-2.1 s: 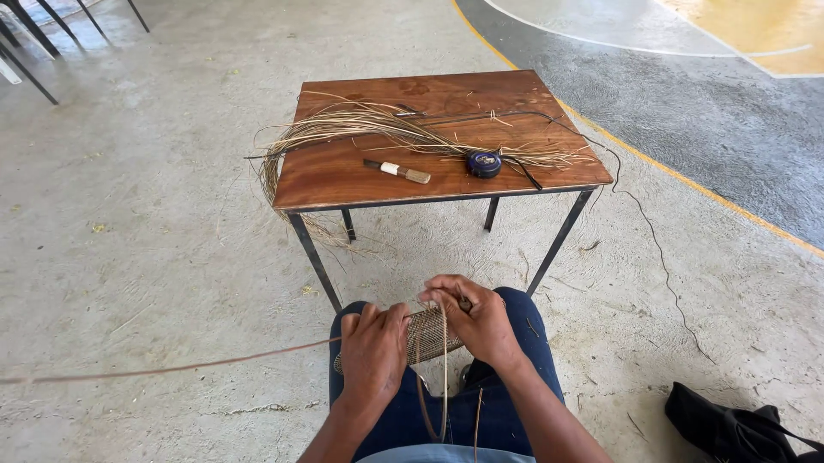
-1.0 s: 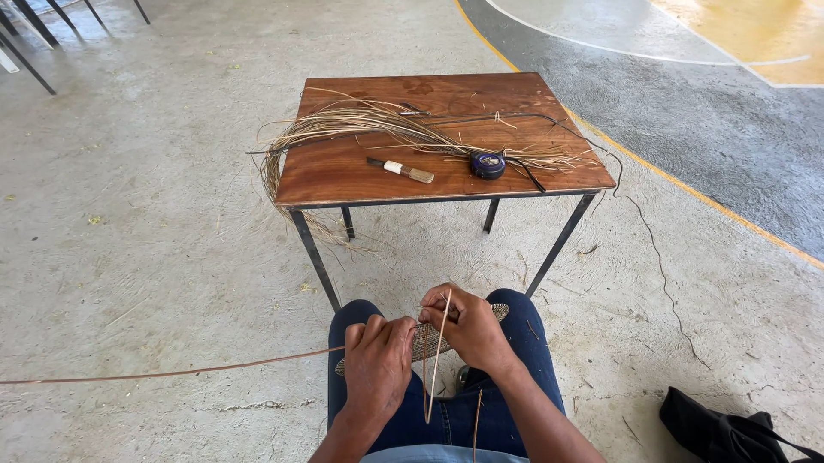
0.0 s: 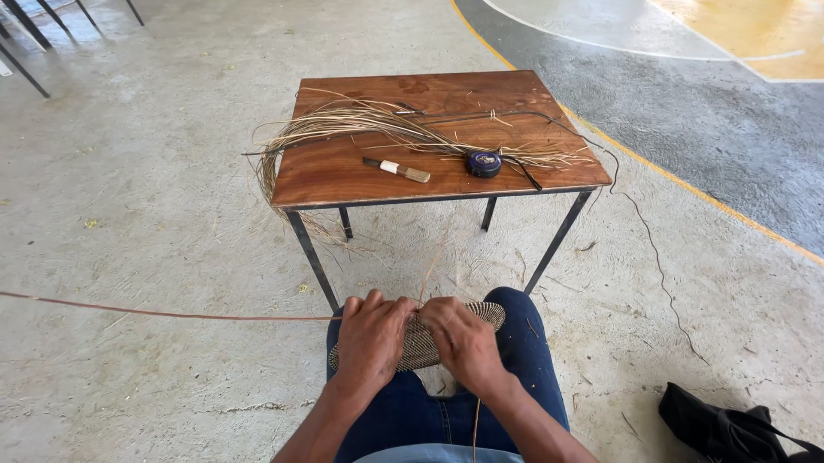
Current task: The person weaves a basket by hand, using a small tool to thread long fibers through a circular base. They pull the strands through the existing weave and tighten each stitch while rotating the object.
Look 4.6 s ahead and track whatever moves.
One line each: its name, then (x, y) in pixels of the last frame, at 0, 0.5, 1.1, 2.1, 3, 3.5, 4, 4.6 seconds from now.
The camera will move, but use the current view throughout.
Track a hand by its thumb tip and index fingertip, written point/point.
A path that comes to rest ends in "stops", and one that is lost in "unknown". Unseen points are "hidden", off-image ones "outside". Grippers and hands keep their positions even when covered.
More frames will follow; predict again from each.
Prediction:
thin pale weaving fiber: (431, 264) (434, 232) (425, 260) (423, 255) (373, 375) (399, 399) (471, 314) (465, 340)
long brown core reed: (167, 314) (177, 286) (168, 287) (177, 287) (170, 293) (168, 328) (159, 364) (160, 364)
left hand: (411, 317)/(412, 307) (407, 317)/(421, 300) (399, 302)/(412, 285) (400, 295)/(415, 276) (396, 292)/(411, 274) (395, 304)/(399, 298) (404, 332)/(402, 309) (408, 337)/(404, 323)
right hand: (426, 326)/(422, 316) (417, 286)/(417, 285) (415, 311)/(415, 304) (423, 329)/(426, 324) (350, 432)/(339, 422) (436, 317)/(427, 297) (433, 292)/(432, 290) (422, 314)/(421, 314)

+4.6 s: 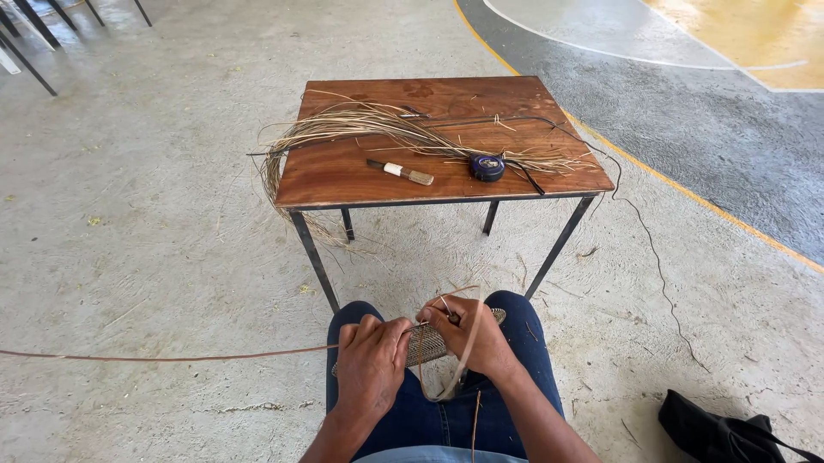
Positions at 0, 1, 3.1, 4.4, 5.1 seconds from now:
thin pale weaving fiber: (469, 341) (441, 274) (466, 417) (485, 333) (457, 266)
small blue-handled awl: (452, 315) hidden (573, 391) (452, 305) (439, 288)
long brown core reed: (167, 359) (167, 343) (152, 304) (165, 350) (171, 320)
left hand: (411, 337)/(408, 323) (412, 327)/(411, 310) (404, 306)/(417, 286) (415, 339)/(415, 316) (413, 317)/(410, 315)
right hand: (426, 314)/(425, 315) (439, 310)/(434, 299) (566, 429)/(547, 413) (423, 316)/(426, 315) (428, 322)/(427, 315)

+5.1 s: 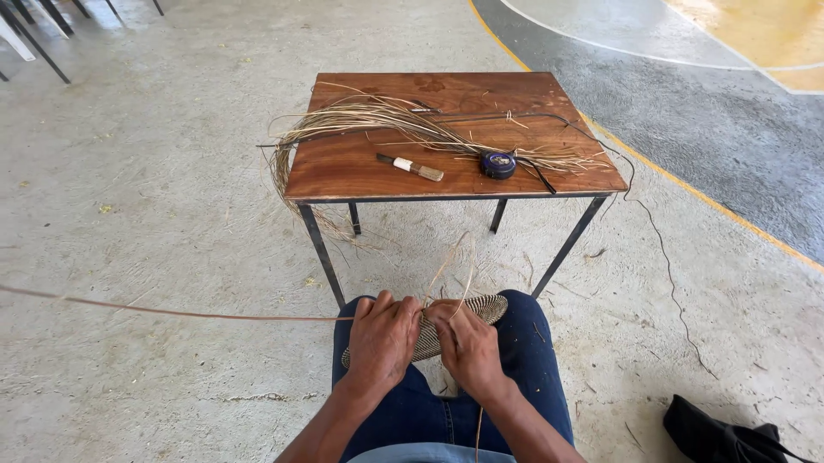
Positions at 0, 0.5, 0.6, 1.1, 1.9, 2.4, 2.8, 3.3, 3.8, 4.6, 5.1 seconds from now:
round woven basket base: (426, 331) (426, 332) (424, 329) (421, 328) (414, 323) (423, 331) (425, 336) (430, 341) (431, 345) (426, 347) (421, 347)
thin pale weaving fiber: (466, 264) (431, 227) (417, 262) (422, 265) (555, 317) (484, 385) (499, 340) (512, 335) (503, 336) (463, 284) (455, 269)
small blue-handled awl: (447, 285) (438, 273) (442, 271) (480, 286) (609, 341) hidden hidden hidden (464, 325) hidden hidden
long brown core reed: (178, 313) (173, 305) (170, 314) (169, 305) (156, 296) (168, 364) (168, 367) (174, 380) (176, 384) (170, 381) (163, 313)
left hand: (420, 314)/(417, 312) (408, 323)/(421, 304) (405, 315)/(419, 298) (406, 302)/(419, 285) (400, 293)/(411, 288) (404, 322)/(406, 307) (415, 336)/(410, 328) (420, 345)/(413, 334) (421, 349)/(414, 338) (415, 349)/(409, 340) (404, 341)/(410, 336)
right hand: (435, 319)/(435, 312) (415, 278)/(415, 277) (415, 273)/(422, 260) (422, 314)/(419, 305) (701, 336)/(683, 321) (472, 288)/(464, 281) (436, 306)/(433, 305) (441, 313)/(438, 313) (437, 321)/(433, 323) (434, 337)/(429, 329) (433, 340)/(424, 335)

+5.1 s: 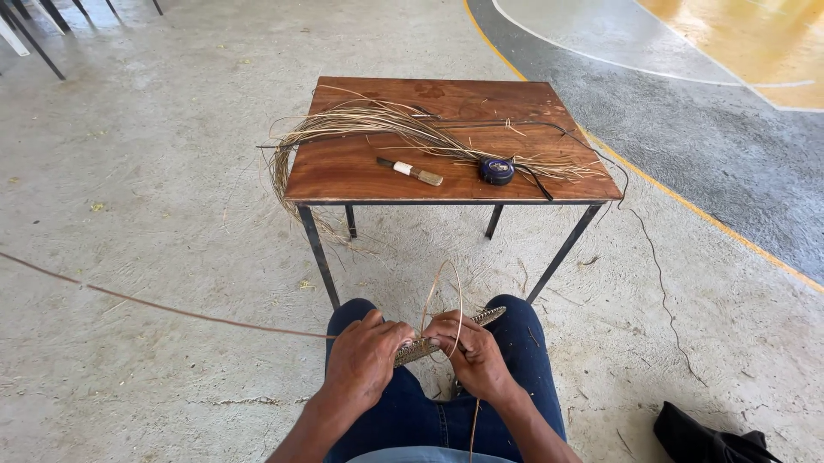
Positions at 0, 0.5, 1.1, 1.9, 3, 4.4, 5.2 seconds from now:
thin pale weaving fiber: (455, 270) (447, 273) (426, 243) (419, 274) (579, 370) (505, 352) (473, 337)
long brown core reed: (165, 307) (174, 336) (169, 293) (171, 309) (168, 314) (171, 356) (168, 365)
left hand: (403, 341)/(409, 336) (414, 328)/(410, 320) (403, 322)/(414, 303) (417, 330)/(427, 313) (413, 321)/(425, 305) (421, 347)/(416, 325) (417, 353)/(412, 338)
right hand: (431, 341)/(423, 335) (430, 334)/(430, 325) (418, 294)/(417, 292) (433, 326)/(431, 317) (692, 387)/(644, 380) (438, 322)/(436, 317) (432, 333)/(423, 337)

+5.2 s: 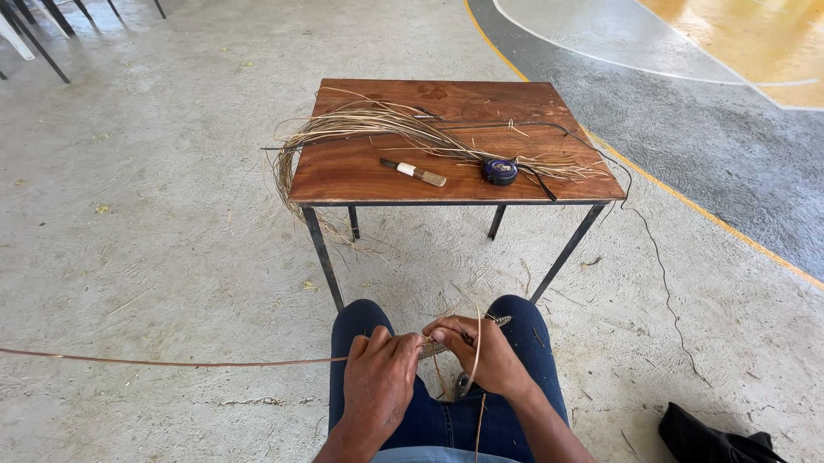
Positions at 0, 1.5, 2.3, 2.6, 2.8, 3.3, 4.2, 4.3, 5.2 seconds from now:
round woven basket base: (430, 347) (431, 342) (427, 327) (425, 328) (424, 326) (428, 324) (428, 334) stops
thin pale weaving fiber: (478, 337) (442, 303) (435, 265) (426, 275) (441, 320) (551, 373) (487, 326) (487, 327) (480, 309)
small blue-handled awl: hidden hidden hidden hidden (484, 342) (627, 414) hidden hidden (476, 354)
long brown core reed: (174, 363) (174, 374) (173, 354) (174, 355) (175, 354) (176, 359) (194, 389) (182, 388) (173, 306)
left hand: (421, 352)/(416, 338) (422, 338)/(418, 329) (410, 322)/(423, 298) (414, 322)/(424, 298) (415, 318)/(423, 295) (420, 317)/(425, 295) (420, 336)/(415, 325) (420, 336)/(415, 325) (421, 320)/(415, 321)
right hand: (436, 333)/(427, 336) (444, 343)/(443, 331) (443, 307)/(442, 300) (430, 320)/(426, 314) (458, 322)/(452, 322) (681, 436)/(688, 443) (436, 300)/(436, 301) (436, 303)/(434, 304) (438, 302)/(429, 317)

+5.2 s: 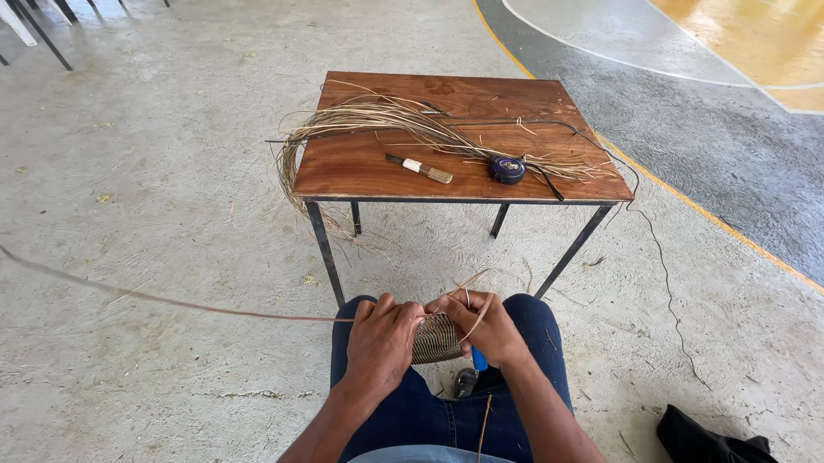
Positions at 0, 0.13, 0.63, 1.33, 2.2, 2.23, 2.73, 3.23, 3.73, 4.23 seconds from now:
thin pale weaving fiber: (483, 309) (474, 314) (465, 317) (458, 271) (439, 270) (437, 271) (456, 341) (510, 340) (498, 334) (488, 332)
small blue-handled awl: (478, 354) (476, 361) hidden hidden hidden hidden (501, 369) hidden hidden hidden
long brown core reed: (174, 302) (178, 319) (178, 358) (175, 299) (191, 301) (190, 297) (184, 293) (186, 330) (177, 356) (178, 348)
left hand: (423, 319)/(417, 320) (423, 322)/(416, 320) (422, 331)/(415, 333) (424, 320)/(421, 315) (416, 311)/(429, 292) (416, 311)/(428, 292) (416, 306)/(430, 289) (425, 317)/(422, 307) (424, 333)/(421, 313) (427, 333)/(421, 322)
right hand: (440, 301)/(431, 316) (437, 308)/(429, 317) (435, 322)/(430, 319) (443, 316)/(440, 310) (427, 313)/(428, 304) (429, 312)/(427, 303) (510, 346)/(495, 355) (504, 290)/(494, 272) (443, 298)/(443, 297) (437, 310)/(434, 313)

